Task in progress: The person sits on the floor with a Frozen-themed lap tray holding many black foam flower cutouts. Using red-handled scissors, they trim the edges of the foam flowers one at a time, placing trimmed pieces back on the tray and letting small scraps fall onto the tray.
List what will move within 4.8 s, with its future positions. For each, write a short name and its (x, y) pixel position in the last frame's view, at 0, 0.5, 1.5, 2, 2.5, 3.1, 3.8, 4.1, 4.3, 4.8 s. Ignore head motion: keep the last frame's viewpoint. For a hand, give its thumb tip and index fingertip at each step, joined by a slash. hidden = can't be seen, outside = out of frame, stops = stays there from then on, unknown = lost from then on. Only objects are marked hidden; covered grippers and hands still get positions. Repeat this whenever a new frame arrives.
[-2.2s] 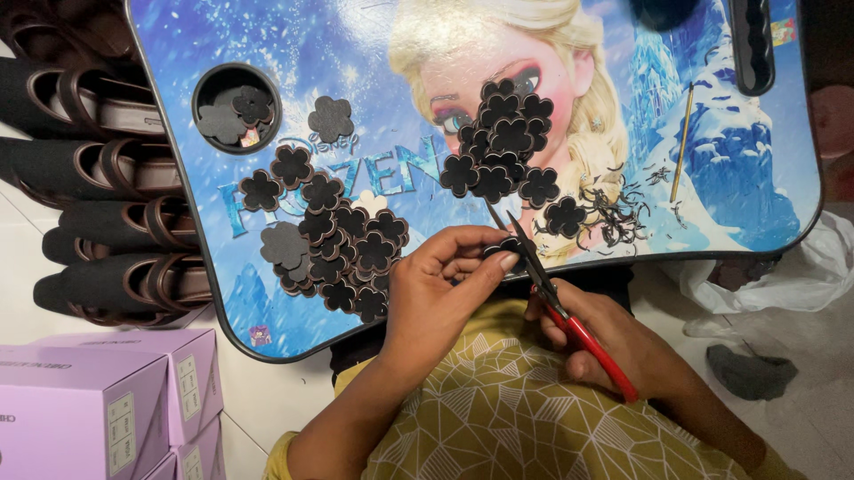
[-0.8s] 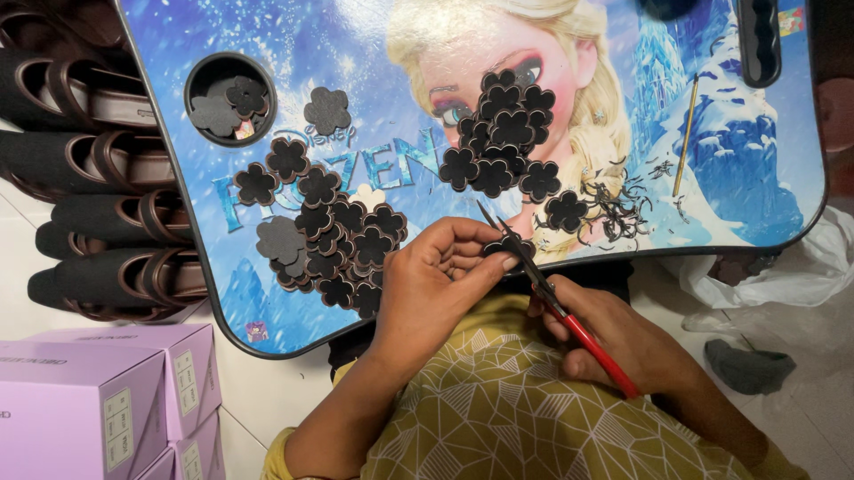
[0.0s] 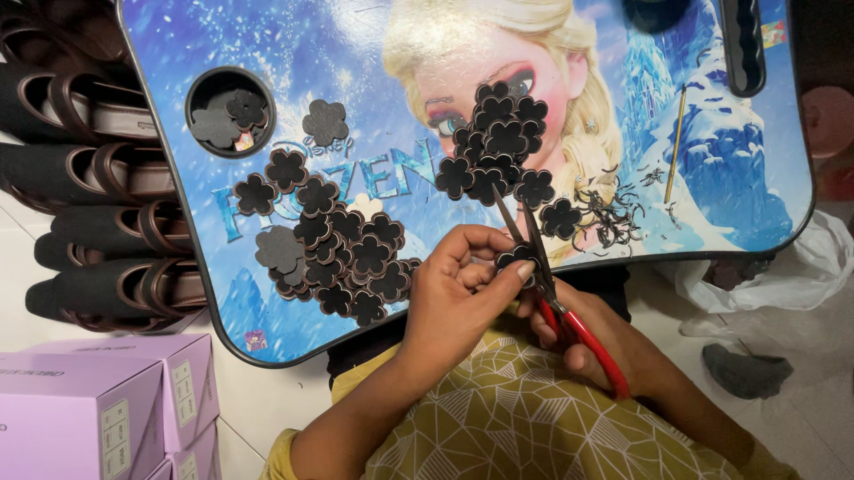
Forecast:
black foam flower cutout: (518, 265) (521, 265) (502, 260) (509, 271) (506, 265) (497, 259) (490, 255) (488, 254) (489, 254) (501, 258)
left hand: (521, 267)/(507, 245) (525, 269)/(518, 249) (509, 260)/(505, 239) (521, 277)/(508, 248) (515, 273)/(502, 235) (505, 267)/(492, 230) (492, 262)/(477, 229) (490, 260)/(477, 230) (491, 258)/(479, 228) (500, 261)/(493, 233)
right hand: (581, 355)/(527, 313) (584, 354)/(529, 315) (576, 357)/(544, 328) (574, 363)/(532, 309) (577, 366)/(541, 327) (586, 368)/(559, 339) (584, 370)/(564, 344) (581, 373)/(573, 343) (579, 368)/(570, 341) (580, 365)/(537, 321)

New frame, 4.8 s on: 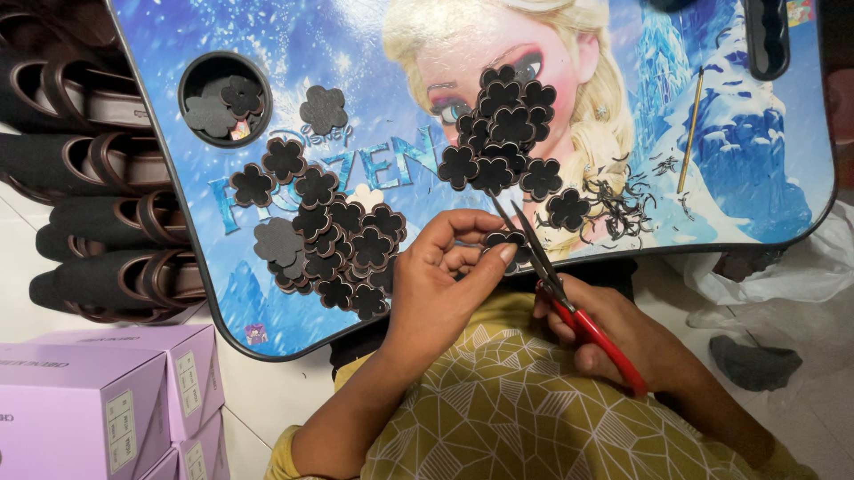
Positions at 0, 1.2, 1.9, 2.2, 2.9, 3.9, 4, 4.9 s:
black foam flower cutout: (506, 249) (520, 265) (527, 266) (524, 266) (501, 244) (503, 243) (503, 243) (497, 234)
left hand: (505, 252)/(497, 223) (525, 267)/(516, 242) (531, 267)/(523, 243) (530, 266)/(521, 242) (514, 244)/(503, 202) (517, 250)/(499, 203) (515, 249)/(498, 203) (492, 243)/(468, 194)
right hand: (586, 358)/(541, 313) (580, 361)/(538, 306) (584, 359)/(548, 315) (584, 358)/(555, 320) (581, 352)/(535, 303) (584, 354)/(554, 318) (586, 356)/(557, 318) (577, 364)/(573, 332)

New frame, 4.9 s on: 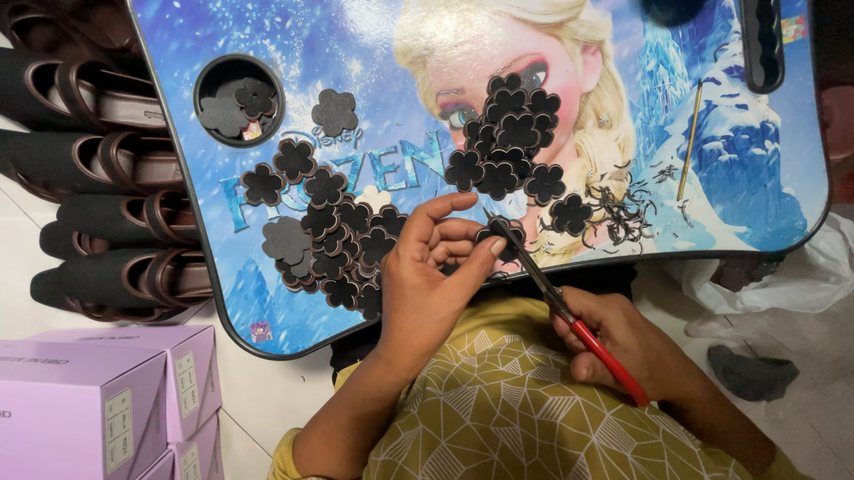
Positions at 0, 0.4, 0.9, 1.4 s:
black foam flower cutout: (500, 239) (500, 239) (523, 253) (524, 259)
left hand: (496, 248)/(473, 199) (494, 246)/(473, 201) (526, 262)/(516, 229) (520, 271)/(513, 244)
right hand: (578, 369)/(574, 338) (576, 371)/(572, 337) (586, 352)/(538, 316) (593, 361)/(539, 317)

